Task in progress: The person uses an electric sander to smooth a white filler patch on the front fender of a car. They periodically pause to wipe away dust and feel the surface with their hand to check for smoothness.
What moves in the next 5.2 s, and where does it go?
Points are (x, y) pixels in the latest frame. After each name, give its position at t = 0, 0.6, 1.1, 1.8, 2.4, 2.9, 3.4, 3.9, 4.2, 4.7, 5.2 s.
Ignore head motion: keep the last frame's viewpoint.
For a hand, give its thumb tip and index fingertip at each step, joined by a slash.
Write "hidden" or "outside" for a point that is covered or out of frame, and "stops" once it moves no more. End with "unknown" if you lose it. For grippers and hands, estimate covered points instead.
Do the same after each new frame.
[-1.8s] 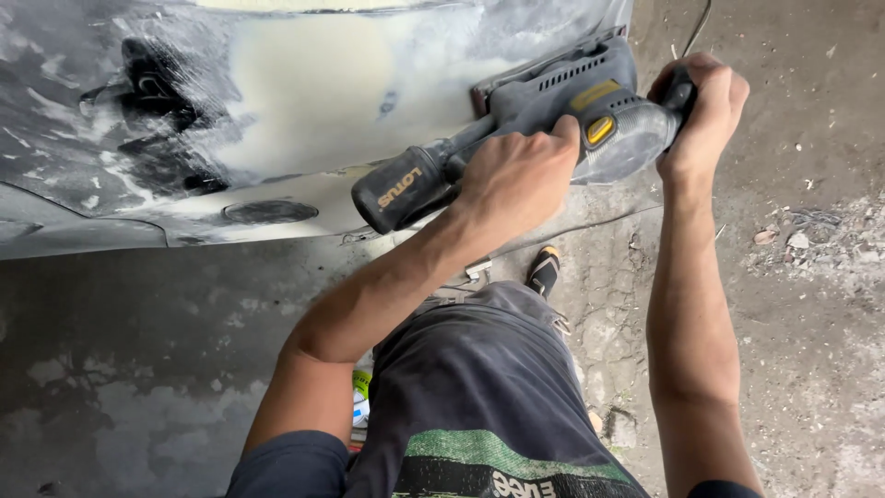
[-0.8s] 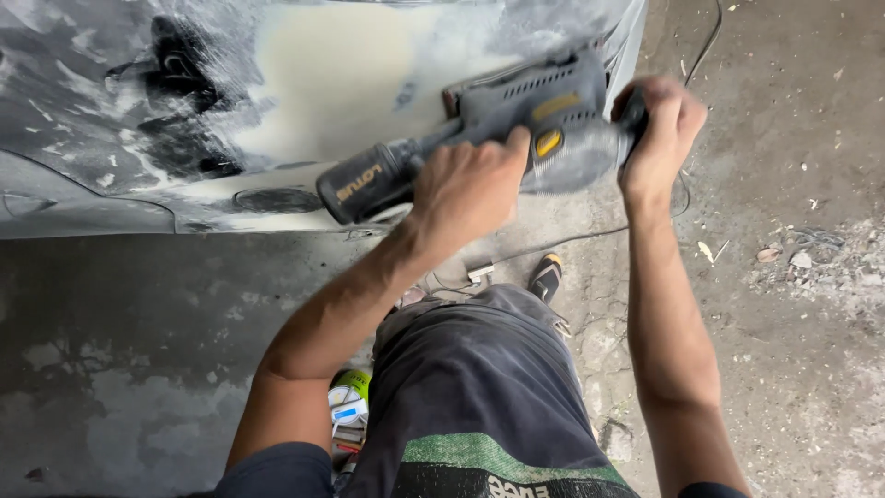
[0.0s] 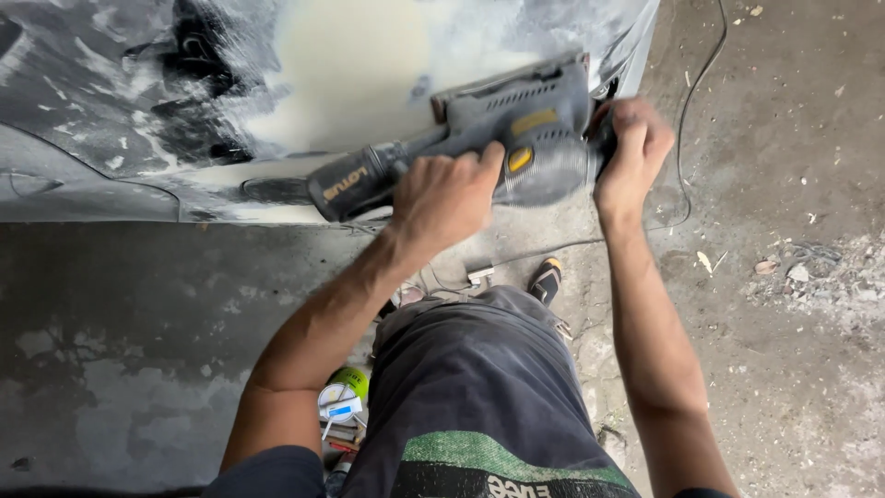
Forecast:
grey Lotus electric sander: (491, 138) (480, 138) (459, 71) (437, 176) (486, 167) (496, 54) (487, 147) (481, 80) (481, 165) (477, 104) (407, 168)
left hand: (477, 175)/(487, 157) (469, 182)/(478, 158) (441, 120)/(449, 81) (425, 216)/(435, 193) (474, 208)/(484, 190) (484, 97)/(492, 75) (478, 181)/(487, 165) (465, 130)/(473, 107) (463, 204)/(478, 177) (456, 145)/(470, 120) (387, 224)/(401, 182)
right hand: (633, 112)/(602, 124) (615, 106)/(586, 119) outside/(595, 34) (545, 159)/(529, 170) (616, 150)/(591, 160) outside (625, 131)/(598, 139) (644, 23)/(616, 40) (608, 153)/(582, 161) (633, 54)/(603, 82) (514, 146)/(499, 162)

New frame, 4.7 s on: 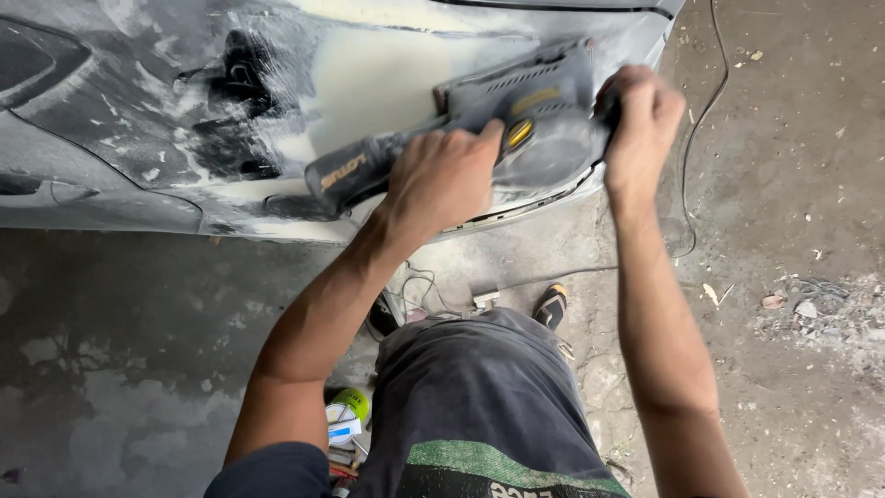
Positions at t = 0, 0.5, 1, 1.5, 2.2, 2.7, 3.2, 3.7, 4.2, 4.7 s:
grey Lotus electric sander: (491, 122) (423, 179) (526, 181) (507, 78) (493, 117) (484, 150) (474, 102) (487, 157) (506, 76) (522, 157)
left hand: (470, 158)/(483, 137) (402, 232)/(416, 193) (508, 216)/(517, 209) (488, 125)/(494, 100) (475, 152)/(482, 134) (468, 193)/(477, 182) (456, 134)/(464, 112) (472, 197)/(479, 187) (492, 109)/(495, 90) (513, 200)/(521, 183)
right hand: (636, 79)/(608, 104) (525, 161)/(510, 176) (655, 177)/(622, 181) (667, 24)/(634, 63) (639, 81)/(612, 107) (617, 122)/(589, 145) (625, 61)/(599, 99) (612, 131)/(589, 153) (669, 29)/(643, 63) (657, 127)/(628, 144)

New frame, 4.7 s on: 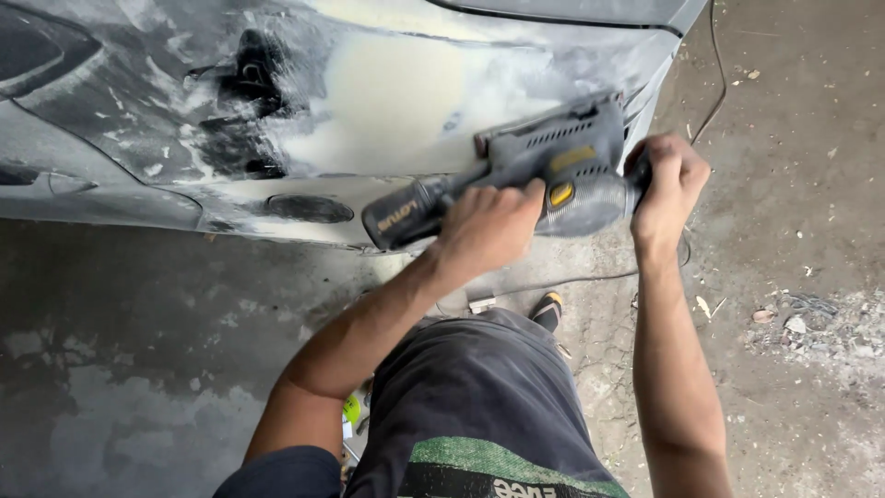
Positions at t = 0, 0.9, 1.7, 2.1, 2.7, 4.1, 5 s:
grey Lotus electric sander: (532, 169) (518, 173) (506, 136) (496, 170) (494, 144) (528, 153) (489, 163)
left hand: (522, 212)/(530, 194) (502, 218)/(512, 202) (491, 183)/(500, 164) (480, 208)/(486, 197) (477, 187)/(484, 173) (510, 189)/(515, 179) (472, 196)/(475, 185)
right hand: (669, 145)/(639, 160) (646, 159)/(622, 169) (652, 107)/(624, 122) (624, 158)/(599, 169) (631, 113)/(605, 134) (665, 127)/(638, 143) (614, 149)/(592, 166)

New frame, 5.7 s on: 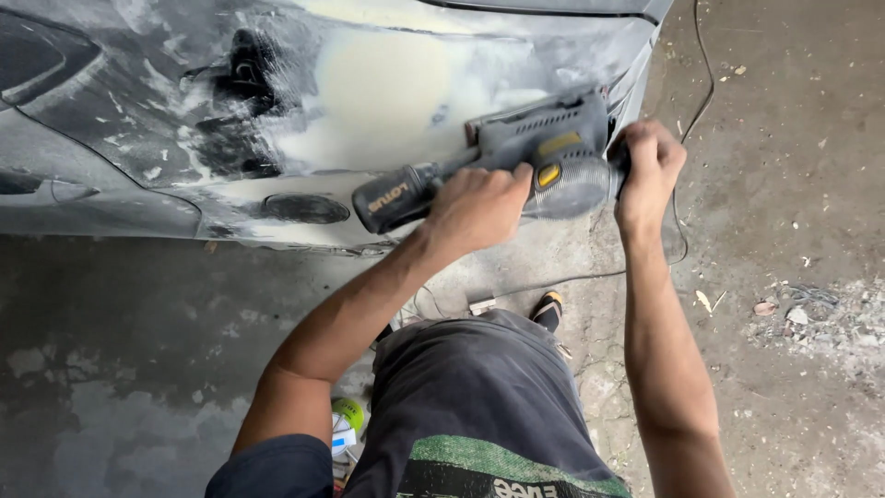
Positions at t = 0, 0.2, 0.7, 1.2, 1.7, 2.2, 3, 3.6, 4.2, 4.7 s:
grey Lotus electric sander: (519, 158) (515, 180) (516, 212) (537, 245) (533, 251) (504, 257) (503, 261) (503, 260) (498, 264) (487, 271)
left hand: (506, 197)/(513, 181) (515, 207)/(523, 191) (479, 200)/(479, 141) (550, 163)/(569, 109) (538, 161)/(559, 117) (465, 173)/(474, 135) (512, 168)/(513, 115) (536, 136)/(543, 83) (467, 178)/(460, 137) (379, 182)/(351, 148)
right hand: (638, 131)/(617, 141) (612, 157)/(610, 168) (566, 224)/(586, 225) (579, 264)/(600, 264) (576, 269)/(597, 270) (545, 273)/(569, 271) (543, 277)/(567, 274) (543, 278)/(566, 273) (540, 279)/(562, 276) (528, 284)/(549, 280)

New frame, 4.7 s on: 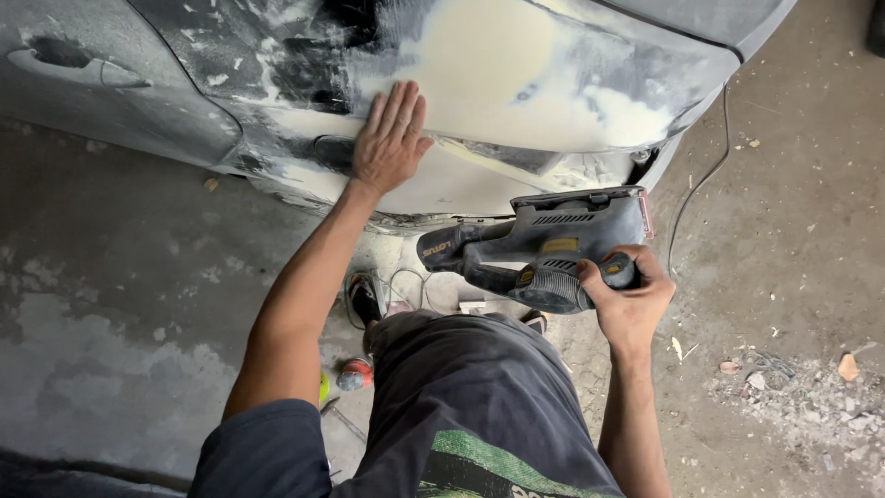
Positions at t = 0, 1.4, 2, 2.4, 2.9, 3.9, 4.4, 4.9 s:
grey Lotus electric sander: (542, 245) (540, 244) (524, 247) (481, 246) (467, 251) (465, 245) (421, 227) (405, 203)
left hand: (434, 140)/(421, 97) (500, 141)/(508, 100) (499, 304)/(494, 256) (489, 310)/(470, 257) (484, 306)/(468, 237) (485, 298)/(468, 226) (390, 254)/(398, 250) (372, 219)/(378, 219)
right hand: (584, 264)/(604, 264) (583, 259)/(604, 259) (583, 254)/(596, 255) (547, 247)/(556, 248) (532, 242)/(540, 243) (529, 226)/(537, 224) (468, 243)/(491, 236) (440, 236)/(465, 234)

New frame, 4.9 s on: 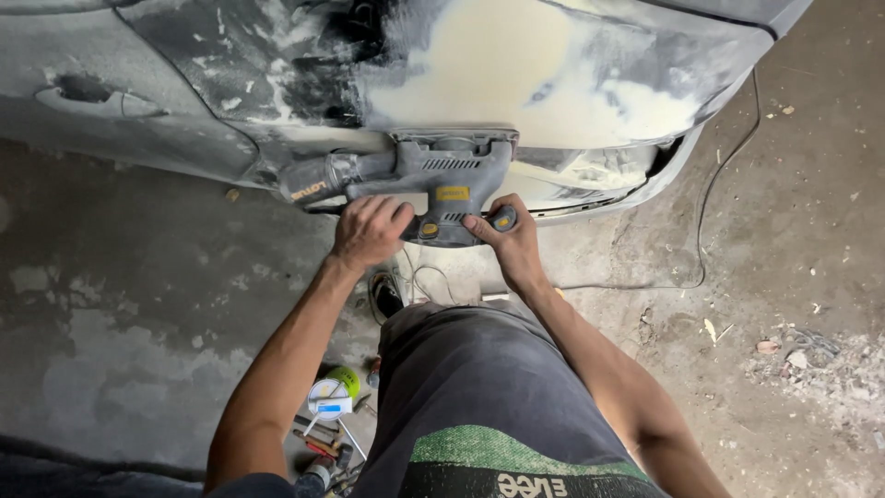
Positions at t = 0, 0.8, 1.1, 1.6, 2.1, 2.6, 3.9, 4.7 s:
grey Lotus electric sander: (426, 188) (482, 195) (407, 194) (460, 197) (530, 195) (431, 191) (488, 197) (501, 199)
left hand: (395, 206)/(400, 206) (445, 220)/(457, 218) (375, 224)/(383, 224) (430, 232)/(439, 225) (493, 235)/(505, 224) (409, 216)/(351, 186) (460, 231)/(457, 213) (477, 226)/(473, 218)
right hand: (464, 219)/(488, 216) (528, 228)/(545, 226) (447, 231)/(466, 221) (503, 233)/(524, 226) (581, 231)/(596, 224) (471, 227)/(493, 221) (541, 233)/(557, 230) (572, 190)/(554, 206)

